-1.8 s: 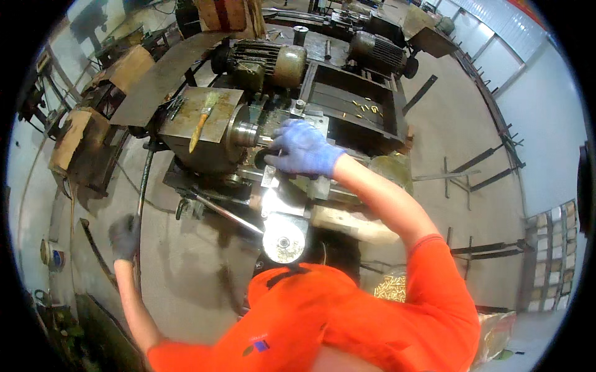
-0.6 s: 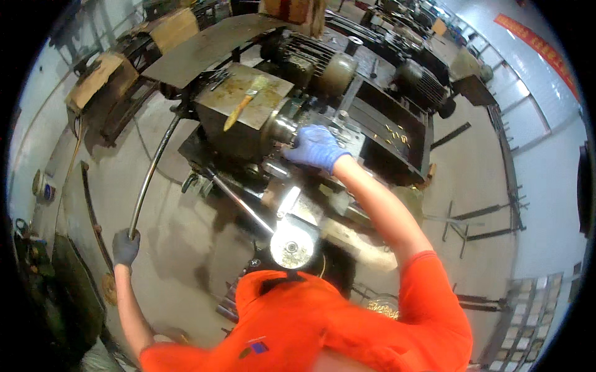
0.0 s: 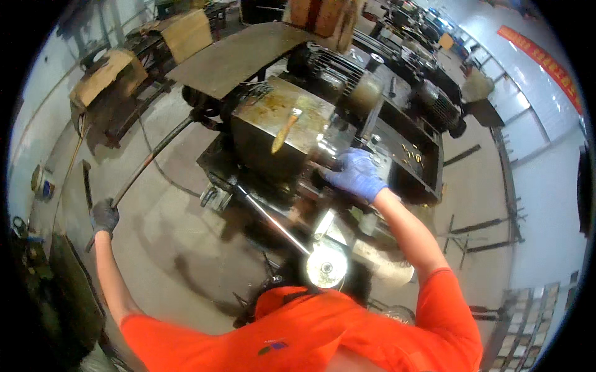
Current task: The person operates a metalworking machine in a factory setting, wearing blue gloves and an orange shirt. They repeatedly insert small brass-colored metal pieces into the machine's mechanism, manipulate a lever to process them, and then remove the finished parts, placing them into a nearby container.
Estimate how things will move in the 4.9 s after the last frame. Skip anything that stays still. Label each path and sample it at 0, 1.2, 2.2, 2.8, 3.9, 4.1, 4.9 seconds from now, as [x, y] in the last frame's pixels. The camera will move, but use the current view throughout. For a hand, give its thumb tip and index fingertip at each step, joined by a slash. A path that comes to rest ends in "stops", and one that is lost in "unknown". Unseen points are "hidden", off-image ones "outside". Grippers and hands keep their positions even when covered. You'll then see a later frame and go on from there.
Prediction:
short chrome lever with black tip: [272, 219] [270, 224] [272, 222] [270, 222] [261, 219] [250, 219] [229, 261]
steel feed lever on large disc: hidden [448, 242] [421, 315] [420, 316] [417, 318] [426, 305] [436, 296]
steel tool slide with cutters: [374, 163] [332, 169] [343, 171] [346, 169] [344, 167] [337, 166] [316, 181]
left hand: [115, 202]/[114, 196] [239, 180]/[234, 173] [229, 165]/[230, 166] [229, 162]/[231, 165] [226, 166]/[226, 168] [221, 169]/[220, 171] [190, 240]/[188, 239]
right hand: [325, 172]/[341, 169] [445, 246]/[449, 243] [421, 331]/[423, 336] [418, 331]/[420, 336] [413, 327]/[420, 329] [426, 311]/[433, 310] [448, 307]/[450, 308]

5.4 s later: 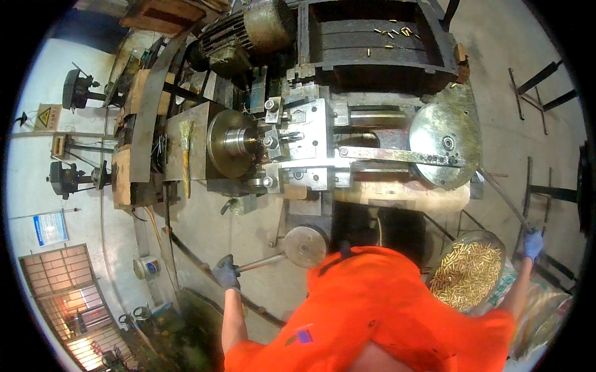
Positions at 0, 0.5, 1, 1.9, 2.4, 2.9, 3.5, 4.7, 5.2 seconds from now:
steel feed lever on large disc: [517, 213] [514, 220] [512, 221] [506, 218] [506, 223] [505, 225] [504, 228] [498, 236] [495, 239]
left hand: [229, 258]/[230, 257] [229, 257]/[230, 256] [229, 257]/[230, 255] [247, 241]/[250, 240] [249, 240]/[248, 236] [249, 239]/[247, 235] stops
right hand: [529, 232]/[533, 232] [525, 238]/[528, 239] [522, 239]/[526, 244] [516, 244]/[520, 247] [516, 246]/[520, 249] [515, 249]/[518, 252] [512, 254]/[516, 257] [504, 264]/[508, 268] [500, 266]/[503, 272]

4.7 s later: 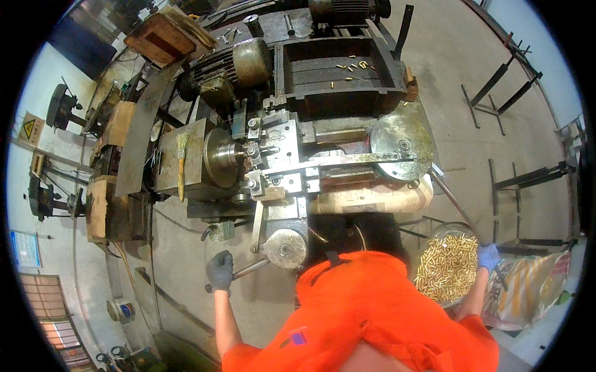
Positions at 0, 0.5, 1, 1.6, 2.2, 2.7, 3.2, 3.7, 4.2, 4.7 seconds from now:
short chrome lever with black tip: [242, 272] [242, 273] [241, 272] [241, 273] [237, 281] [254, 306] [264, 310] [267, 309] [267, 299] [267, 299]
steel feed lever on large disc: [469, 223] [468, 227] [466, 232] [463, 232] [475, 150] [468, 132] [475, 157] [475, 167] [475, 195] [470, 200]
steel tool slide with cutters: [277, 156] [276, 156] [276, 157] [274, 156] [279, 160] [277, 173] [274, 179] [273, 180] [274, 175] [271, 164]
left hand: [229, 256]/[227, 253] [227, 254]/[226, 253] [228, 254]/[226, 253] [228, 256]/[227, 254] [215, 275]/[216, 273] [243, 309]/[246, 310] [254, 320]/[255, 321] [256, 318]/[255, 320] [238, 287]/[238, 284] [321, 174]/[318, 158]
right hand: [483, 245]/[488, 248] [480, 248]/[485, 253] [477, 252]/[483, 258] [471, 252]/[477, 258] [473, 150]/[480, 141] [465, 126]/[472, 121] [475, 151]/[482, 156] [476, 162]/[482, 169] [472, 191]/[480, 196] [468, 200]/[475, 204]

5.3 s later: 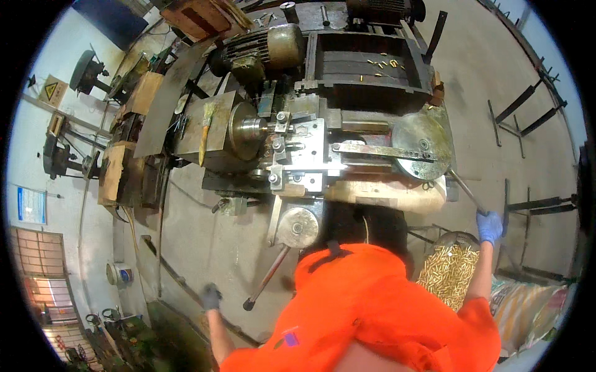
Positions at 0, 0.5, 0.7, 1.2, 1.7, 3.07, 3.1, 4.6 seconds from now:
steel feed lever on large disc: [481, 210] [487, 218] [489, 223] [490, 225] [489, 230] [483, 236] [483, 236] [477, 240]
left hand: [214, 287]/[214, 288] [241, 258]/[240, 251] [274, 270]/[269, 255] [286, 265]/[284, 258] stops
right hand: [478, 211]/[486, 216] [496, 233]/[500, 236] [502, 243]/[507, 248] [502, 245]/[505, 250] [499, 249]/[503, 255] [492, 260]/[498, 264] [492, 260]/[498, 264] [487, 266]/[491, 271]

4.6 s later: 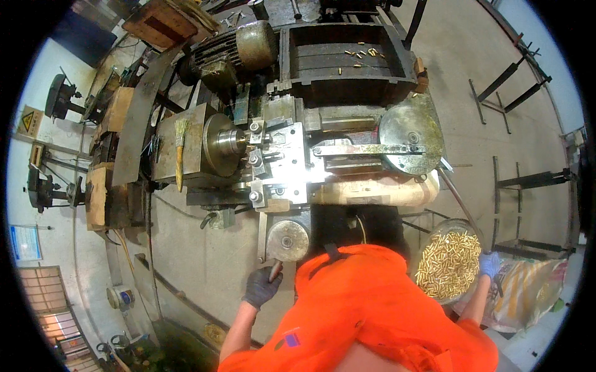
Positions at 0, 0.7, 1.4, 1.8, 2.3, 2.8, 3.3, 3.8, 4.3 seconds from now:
short chrome lever with black tip: [268, 284] [265, 287] [275, 293] [245, 251] [232, 227] [231, 227] [245, 226] stops
steel feed lever on large disc: [473, 225] [461, 217] [473, 113] [481, 133] [468, 201] [460, 211] [479, 125] stops
steel tool slide with cutters: [280, 161] [278, 162] [298, 160] [295, 139] [280, 128] [277, 127] [294, 123] stops
left hand: [281, 275]/[279, 268] [278, 283]/[274, 274] [240, 300]/[249, 306] [200, 235]/[206, 239] [193, 194]/[196, 196] [192, 195]/[195, 198] [205, 193]/[203, 193] [210, 194]/[211, 192] [211, 222]/[204, 218]
right hand: [485, 250]/[489, 255] [457, 211]/[467, 205] [459, 114]/[463, 109] [467, 134]/[471, 130] [459, 194]/[468, 197] [451, 205]/[461, 203] [458, 127]/[463, 122] [369, 145]/[372, 131] [456, 226]/[462, 228]

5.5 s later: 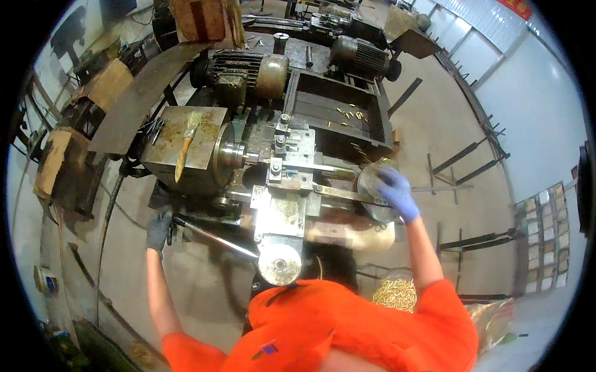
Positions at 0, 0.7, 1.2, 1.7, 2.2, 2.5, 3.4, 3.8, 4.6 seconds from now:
long steel clamping lever: [104, 228] [104, 228] [108, 233] [110, 233] [110, 231] [108, 228] [136, 255] stops
small brass piece: [249, 157] [249, 157] [249, 157] [249, 157] [249, 157] [250, 159] [293, 212] [335, 232] [341, 237]
left hand: [170, 214]/[170, 210] [163, 207]/[162, 201] [97, 264]/[96, 262] [99, 264]/[96, 264] [98, 260]/[98, 264] [96, 257]/[98, 262] [164, 264]/[162, 259] [323, 222]/[316, 244] [330, 237]/[326, 250]
right hand: [378, 185]/[380, 172] [368, 153]/[368, 157] [265, 111]/[274, 118] [267, 127]/[278, 122] [264, 118]/[269, 107] [250, 168]/[261, 157] [301, 230]/[296, 218] [335, 249]/[331, 242] [343, 251]/[337, 247]

